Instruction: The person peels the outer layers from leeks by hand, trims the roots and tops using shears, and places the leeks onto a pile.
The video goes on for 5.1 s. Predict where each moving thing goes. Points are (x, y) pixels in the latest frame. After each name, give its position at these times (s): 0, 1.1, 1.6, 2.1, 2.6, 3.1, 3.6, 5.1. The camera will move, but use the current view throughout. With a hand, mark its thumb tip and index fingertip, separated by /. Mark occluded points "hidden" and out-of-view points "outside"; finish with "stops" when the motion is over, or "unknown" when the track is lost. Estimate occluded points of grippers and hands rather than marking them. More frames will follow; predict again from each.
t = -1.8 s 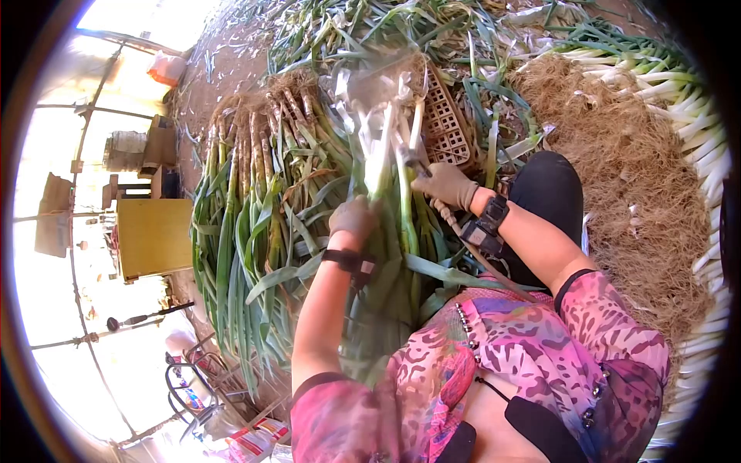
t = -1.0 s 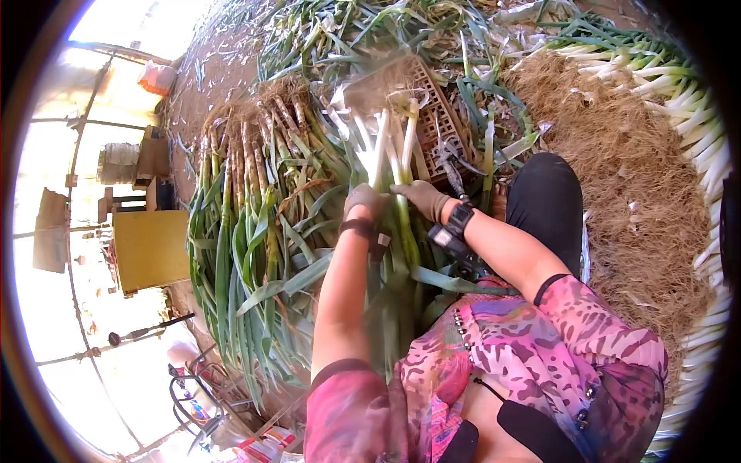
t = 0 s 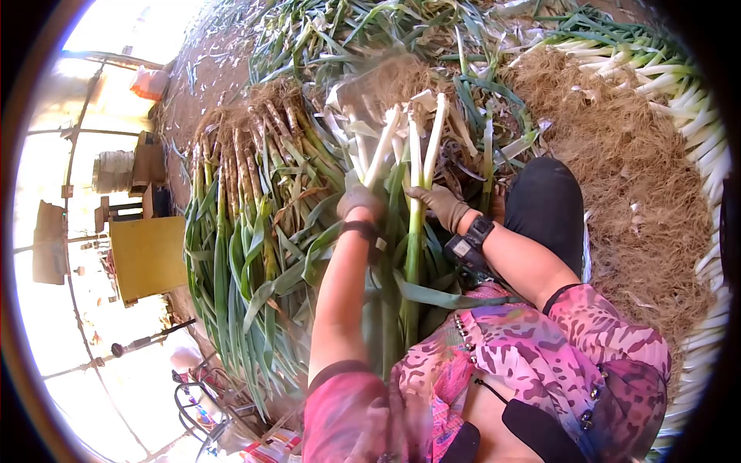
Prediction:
bunch of peeled leeks: (394, 199) (354, 280) (359, 276) (368, 258) (370, 240) (437, 243) (382, 219) (360, 279)
left hand: (379, 195)/(364, 196) (364, 308)/(371, 240) (335, 239)/(350, 233) (340, 228)/(341, 229) (311, 193)/(312, 193) (379, 218)/(374, 219) (386, 178)/(384, 175) (389, 294)/(361, 268)
right hand: (407, 187)/(404, 190) (351, 308)/(335, 236) (395, 249)/(361, 243) (402, 218)/(365, 217) (391, 223)/(364, 220) (499, 190)/(467, 182) (360, 244)/(365, 196) (342, 174)/(347, 153)

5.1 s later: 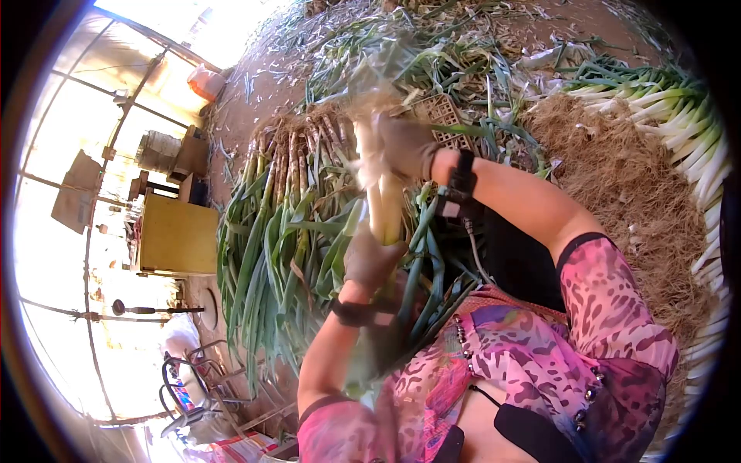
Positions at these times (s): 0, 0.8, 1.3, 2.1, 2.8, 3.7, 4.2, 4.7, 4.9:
bunch of peeled leeks: (382, 231) (371, 250) (356, 271) (338, 281) (356, 271) (150, 385) (137, 359) (124, 343) (114, 341)
handful of pale leek skins: hidden (408, 182) (438, 120) (509, 43) (448, 67) hidden hidden hidden hidden
loose green leek leaves: hidden hidden hidden hidden hidden (194, 291) (357, 160) hidden hidden
left hand: (403, 243)/(384, 225) (392, 265)/(388, 246) (368, 281)/(375, 262) (357, 288)/(361, 265) (373, 281)/(376, 261) (120, 400)/(98, 347) (91, 377)/(83, 373) (66, 330)/(56, 318) (57, 345)/(50, 331)
right hand: (382, 152)/(388, 141) (393, 170)/(392, 158) (409, 162)/(400, 160) (491, 47)/(486, 48) (448, 64)/(447, 63) (224, 346)/(199, 315) (365, 132)/(368, 114) (279, 327)/(276, 315) (376, 275)/(381, 271)

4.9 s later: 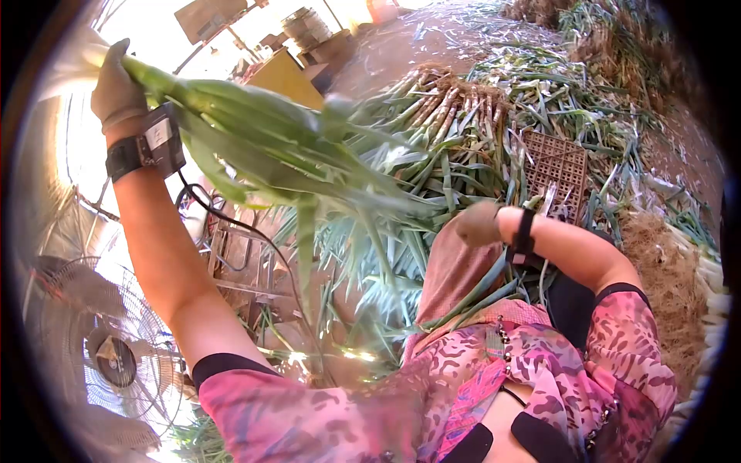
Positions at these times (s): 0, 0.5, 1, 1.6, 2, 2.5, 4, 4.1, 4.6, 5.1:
metal trimming tool with hose: (558, 212) (558, 212) hidden hidden hidden hidden (570, 191) (569, 192) (566, 214) (535, 249)
bunch of peeled leeks: (185, 98) (394, 44) (621, 370) hidden hidden hidden hidden hidden hidden hidden
left hand: (126, 56)/(131, 42) outside (607, 352)/(615, 352) unknown
right hand: (466, 234)/(469, 237) (531, 286)/(509, 246) (649, 371)/(658, 354) unknown

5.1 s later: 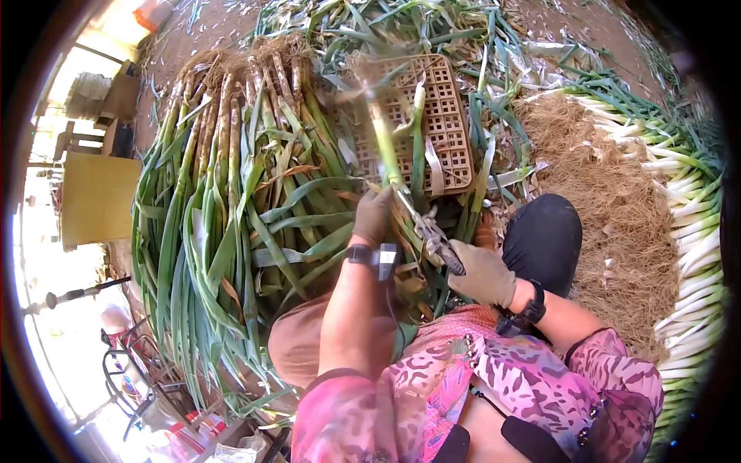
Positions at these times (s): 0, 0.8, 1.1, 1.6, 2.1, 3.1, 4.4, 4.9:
metal trimming tool with hose: (431, 235) (443, 263) (443, 249) (418, 232) (419, 221) (435, 241) (428, 170) (428, 170)
slender leek: (391, 168) (395, 198) (390, 199) (385, 204) (380, 197) (387, 201) (336, 199) (362, 211)
yellow-green outer leek layers: hidden hidden hidden hidden hidden hidden (368, 196) (401, 220)
left hand: (389, 188)/(396, 189) (376, 197)/(397, 192) (389, 211)/(401, 196) (402, 235)/(409, 211) (403, 220)/(407, 203) (393, 212)/(415, 207) (350, 203)/(360, 196) (374, 224)/(386, 222)
right hand: (453, 274)/(455, 255) (464, 304)/(466, 279) (461, 295)/(464, 269) (439, 271)/(440, 247) (440, 260)/(443, 243) (455, 277)/(460, 255) (368, 234)/(367, 204) (363, 204)/(357, 182)

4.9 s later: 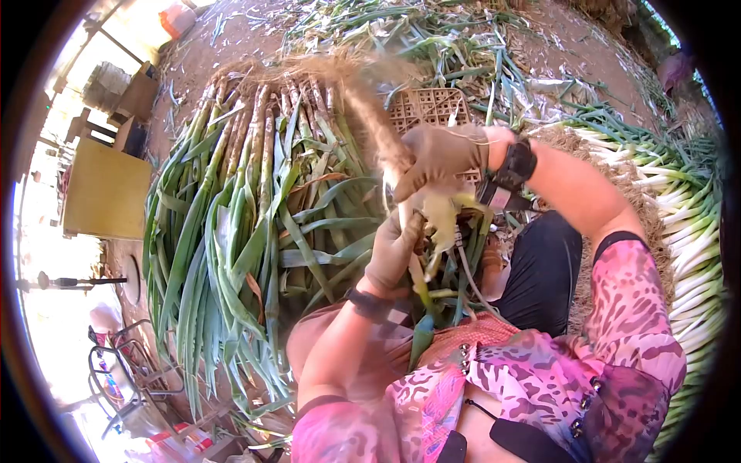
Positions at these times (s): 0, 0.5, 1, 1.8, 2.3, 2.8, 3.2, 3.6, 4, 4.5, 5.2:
metal trimming tool with hose: (446, 189) (446, 189) (446, 189) (446, 189) (446, 189) (446, 189) (446, 189) (446, 189) (446, 189) (446, 189) (404, 196)
slender leek: (403, 208) (389, 208) (413, 209) (412, 210) (385, 202) (343, 212) (398, 211) (632, 144) (692, 298) hidden hidden
yellow-green outer leek layers: (440, 214) (540, 6) (487, 169) (500, 174) (533, 18) (489, 138) hidden hidden hidden hidden hidden
left hand: (416, 218)/(423, 220) (398, 219)/(398, 224) (415, 218)/(414, 217) (409, 217)/(420, 225) (382, 216)/(395, 223) (337, 187)/(343, 179) (396, 195)/(396, 183) (374, 194)/(372, 180) (432, 260)/(430, 255) (484, 253)/(485, 242) (472, 277)/(464, 266)
right hand: (411, 197)/(403, 182) (496, 1)/outside (462, 139)/(451, 130) (470, 153)/(447, 138) outside (485, 168)/(481, 158) (431, 124)/(416, 113) (680, 182)/(678, 181) (705, 285)/(704, 288) (705, 254)/(712, 258) (444, 243)/(443, 220)

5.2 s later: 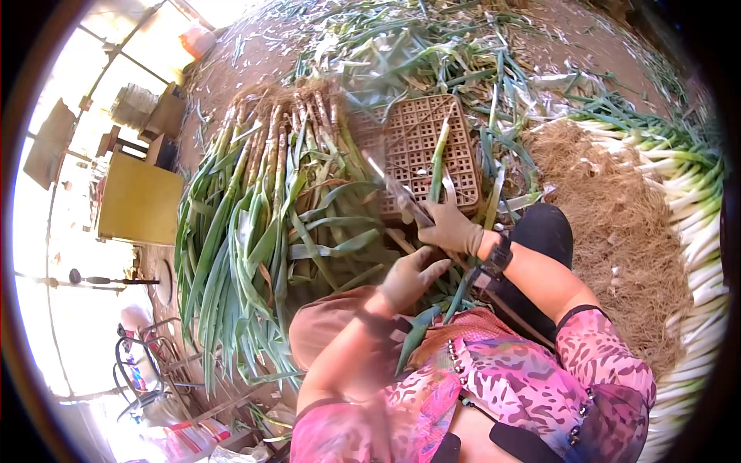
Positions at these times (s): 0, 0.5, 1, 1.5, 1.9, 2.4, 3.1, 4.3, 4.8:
metal trimming tool with hose: (402, 197) (441, 189) (412, 197) (444, 193) (435, 245) (397, 186) (398, 173) (419, 212) hidden
leek with roots and green leaves: hidden hidden (345, 148) (380, 181) (381, 192) (395, 200) (397, 195) (402, 175) (402, 175)
leek with roots and green leaves: hidden hidden hidden hidden hidden hidden hidden (383, 189) (449, 113)
left hand: (443, 263)/(441, 255) (327, 173)/(302, 169) (355, 181)/(328, 177) (401, 211)/(393, 207) (390, 212)/(394, 214) (406, 221)/(400, 219) (414, 228)/(416, 227) (385, 211)/(372, 215) (459, 134)/(462, 145)
right hand: (420, 233)/(421, 213) (439, 209)/(442, 207) (423, 220)/(424, 207) (436, 213)/(441, 208) (440, 269)/(445, 254) (404, 206)/(417, 197) (404, 190)/(416, 184) (422, 234)/(434, 223) (456, 225)/(460, 207)

